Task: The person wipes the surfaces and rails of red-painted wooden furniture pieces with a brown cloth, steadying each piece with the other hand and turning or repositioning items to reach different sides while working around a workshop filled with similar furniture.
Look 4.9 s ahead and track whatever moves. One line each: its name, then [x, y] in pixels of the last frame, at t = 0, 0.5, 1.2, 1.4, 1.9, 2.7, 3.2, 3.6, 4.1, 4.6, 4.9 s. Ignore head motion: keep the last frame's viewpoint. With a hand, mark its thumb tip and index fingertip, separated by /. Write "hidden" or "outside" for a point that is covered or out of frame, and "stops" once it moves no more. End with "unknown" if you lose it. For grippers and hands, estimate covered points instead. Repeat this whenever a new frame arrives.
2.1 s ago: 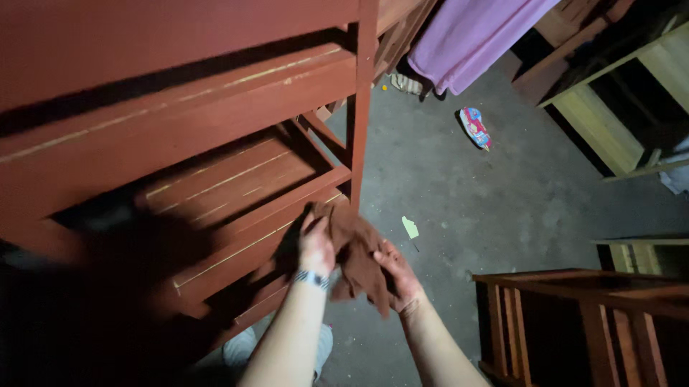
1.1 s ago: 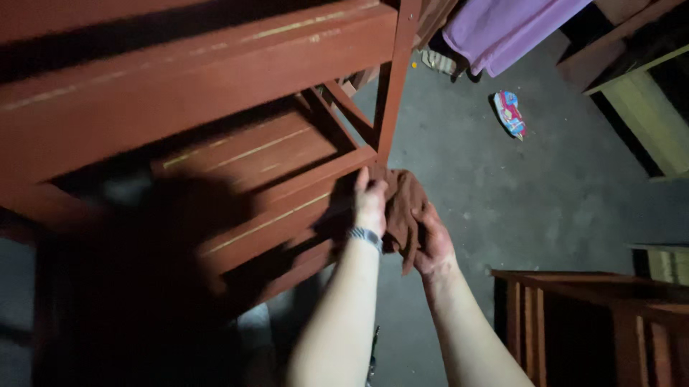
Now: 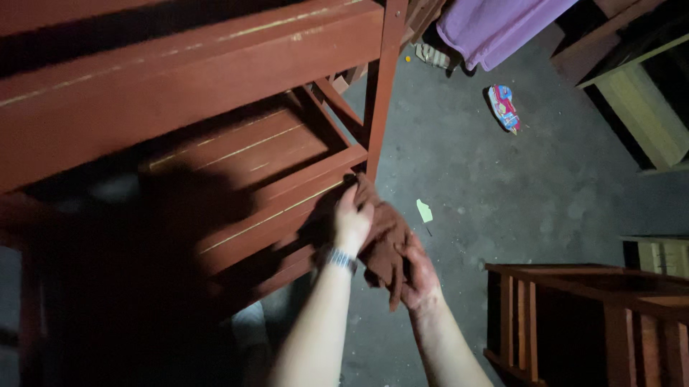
brown cloth: [383, 239] [386, 229] [357, 235] [362, 235] [353, 236] [366, 236] [384, 220] [388, 216] [385, 217] [402, 191] [412, 169]
left hand: [368, 203]/[352, 182] [374, 195]/[353, 167] [351, 216]/[353, 200] [353, 208]/[349, 188] [338, 198]/[329, 183] [360, 197]/[357, 177] [370, 175]/[357, 160] [367, 180]/[353, 164] [373, 180]/[373, 158] [385, 151]/[353, 130] [389, 113]/[365, 92]
right hand: [399, 245]/[394, 221] [390, 237]/[389, 213] [365, 233]/[380, 204] [372, 244]/[387, 215] [367, 249]/[378, 214] [373, 247]/[382, 216] [391, 241]/[401, 207] [396, 238]/[404, 205] [395, 246]/[401, 216] [407, 228]/[414, 192] [419, 212]/[428, 183]

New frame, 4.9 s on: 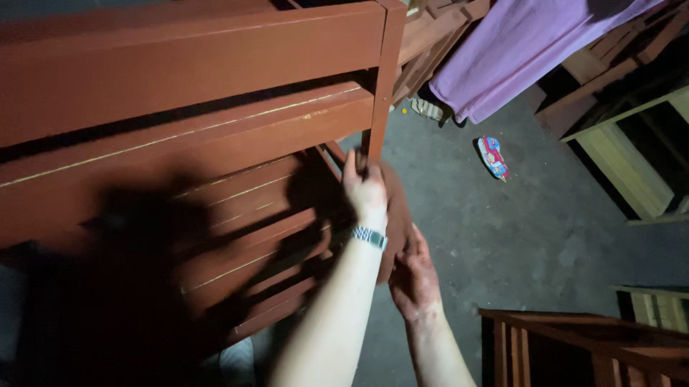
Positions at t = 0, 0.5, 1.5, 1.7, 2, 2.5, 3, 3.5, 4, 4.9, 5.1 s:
brown cloth: [395, 215] [394, 184] [386, 168] [397, 196] [367, 241] [246, 287] [99, 268] [113, 271] [119, 281] [172, 272] [150, 257]
left hand: [375, 164]/[355, 145] [391, 148]/[356, 131] [391, 164]/[374, 138] [401, 193]/[390, 164] [366, 203]/[364, 175] [228, 328]/[252, 336] [115, 308]/[115, 275] [128, 307]/[128, 277] [72, 283]/[106, 256] [51, 237]/[90, 219] [36, 232]/[53, 207]
right hand: [400, 255]/[410, 228] [400, 240]/[406, 240] [400, 259]/[400, 243] [416, 246]/[442, 219] [375, 222]/[383, 196] [279, 254]/[258, 249] [85, 252]/[93, 218] [87, 240]/[88, 223] [110, 252]/[118, 224] [149, 284]/[162, 249] [122, 232]/[130, 205]

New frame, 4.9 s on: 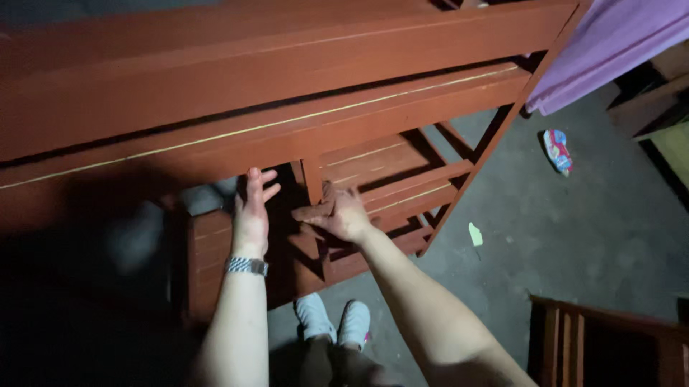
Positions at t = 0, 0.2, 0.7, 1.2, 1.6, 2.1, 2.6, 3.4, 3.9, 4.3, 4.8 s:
brown cloth: [318, 215] [315, 198] [311, 213] [327, 227] [324, 221] [332, 214] [429, 185] [399, 230] [406, 167] [419, 142] [444, 161]
left hand: [251, 175]/[261, 167] [253, 168]/[248, 154] [251, 178]/[262, 165] [245, 185]/[262, 173] [283, 202]/[278, 193] [297, 217]/[282, 210] [292, 214]/[278, 209] [372, 239]/[376, 229] [399, 145]/[377, 146] [442, 138]/[418, 133] [435, 137]/[430, 136]
right hand: [304, 221]/[308, 196] [300, 176]/[301, 156] [306, 220]/[327, 179] [329, 245]/[329, 227] [338, 245]/[339, 216] [357, 229]/[342, 200] [448, 183]/[444, 158] [430, 232]/[411, 205] [501, 173]/[492, 172] [476, 155]/[475, 131] [478, 158]/[479, 132]

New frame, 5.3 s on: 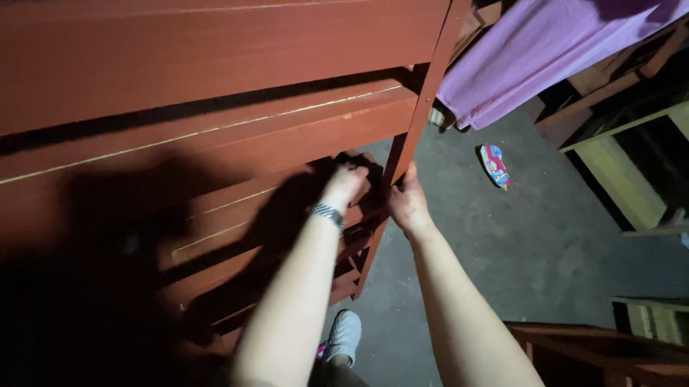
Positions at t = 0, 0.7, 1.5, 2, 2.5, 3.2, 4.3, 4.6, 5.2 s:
brown cloth: [364, 174] [358, 175] [351, 160] [354, 165] [356, 171] [351, 166] [335, 149] [333, 150] [327, 144]
left hand: [367, 169]/[367, 170] [378, 182]/[364, 192] [370, 150]/[365, 145] [352, 126]/[347, 117] [364, 158]/[365, 152] [363, 158]/[369, 159] [332, 255]/[330, 244] [328, 216]/[326, 195] [328, 152]/[330, 141]
right hand: [389, 185]/[395, 155] [387, 182]/[397, 156] [380, 200]/[388, 176] [379, 197]/[389, 182] [378, 195]/[390, 180] [366, 204]/[395, 179] [339, 179]/[335, 160] [317, 175]/[339, 154] [393, 155]/[385, 158]

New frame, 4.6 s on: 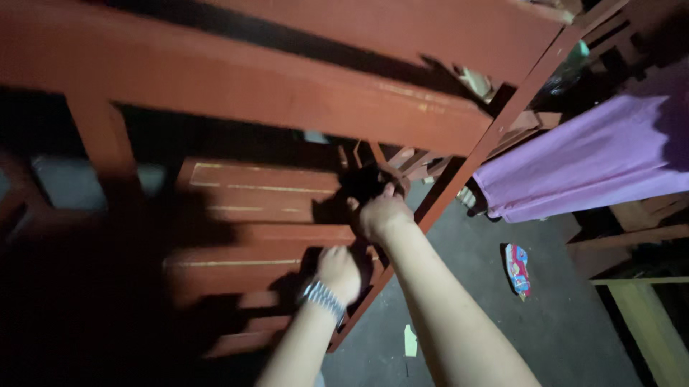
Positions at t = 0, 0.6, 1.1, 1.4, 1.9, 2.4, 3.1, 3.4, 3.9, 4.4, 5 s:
brown cloth: [375, 188] [367, 186] [372, 176] [360, 173] [372, 170] [351, 132] [354, 123] [339, 109] [349, 106] [386, 145] [346, 101]
left hand: [344, 253]/[350, 232] [366, 193]/[370, 185] [355, 171]/[361, 173] [352, 220]/[339, 199] [378, 185]/[365, 157] [374, 189]/[362, 150] [366, 185]/[356, 175] [366, 202]/[352, 201] [370, 183]/[355, 182] [374, 191]/[359, 194] [373, 193]/[358, 194]
right hand: [352, 205]/[378, 195] [430, 216]/[420, 217] [364, 182]/[360, 171] [347, 173]/[345, 162] [369, 182]/[366, 170] [357, 139]/[355, 134] [359, 127]/[363, 129] [349, 106]/[342, 99] [348, 110]/[349, 107] [390, 144]/[384, 138] [356, 108]/[345, 92]

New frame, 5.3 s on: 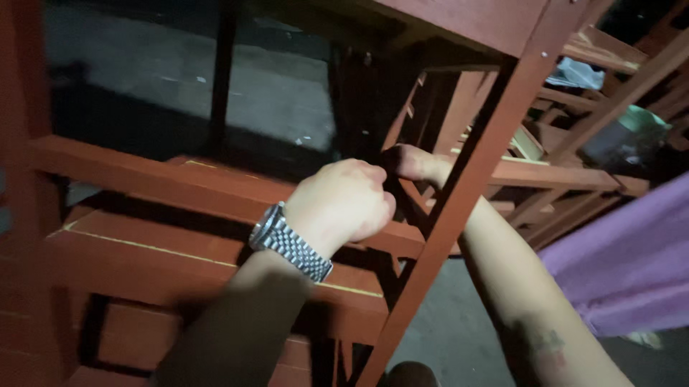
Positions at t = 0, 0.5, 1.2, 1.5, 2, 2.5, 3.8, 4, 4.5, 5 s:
brown cloth: [388, 163] [416, 204] [418, 168] [357, 103] [340, 126] [219, 211] [224, 206] [140, 145] [399, 219] [454, 306]
left hand: [386, 196]/[368, 202] [409, 173]/[392, 153] [415, 150]/[414, 129] [330, 63]/[344, 40] [111, 96]/[138, 68] [124, 162]/[118, 137] [78, 159]/[55, 135] [101, 170]/[90, 143] [293, 207]/[294, 187] [318, 222]/[309, 202]
right hand: [384, 168]/[387, 159] [428, 183]/[429, 195] [568, 229]/[563, 209] [427, 266]/[482, 234] [352, 200]/[391, 117] [124, 177]/[125, 89] [100, 167]/[134, 114] [150, 187]/[161, 136] [409, 275]/[433, 242] [401, 309]/[461, 299]

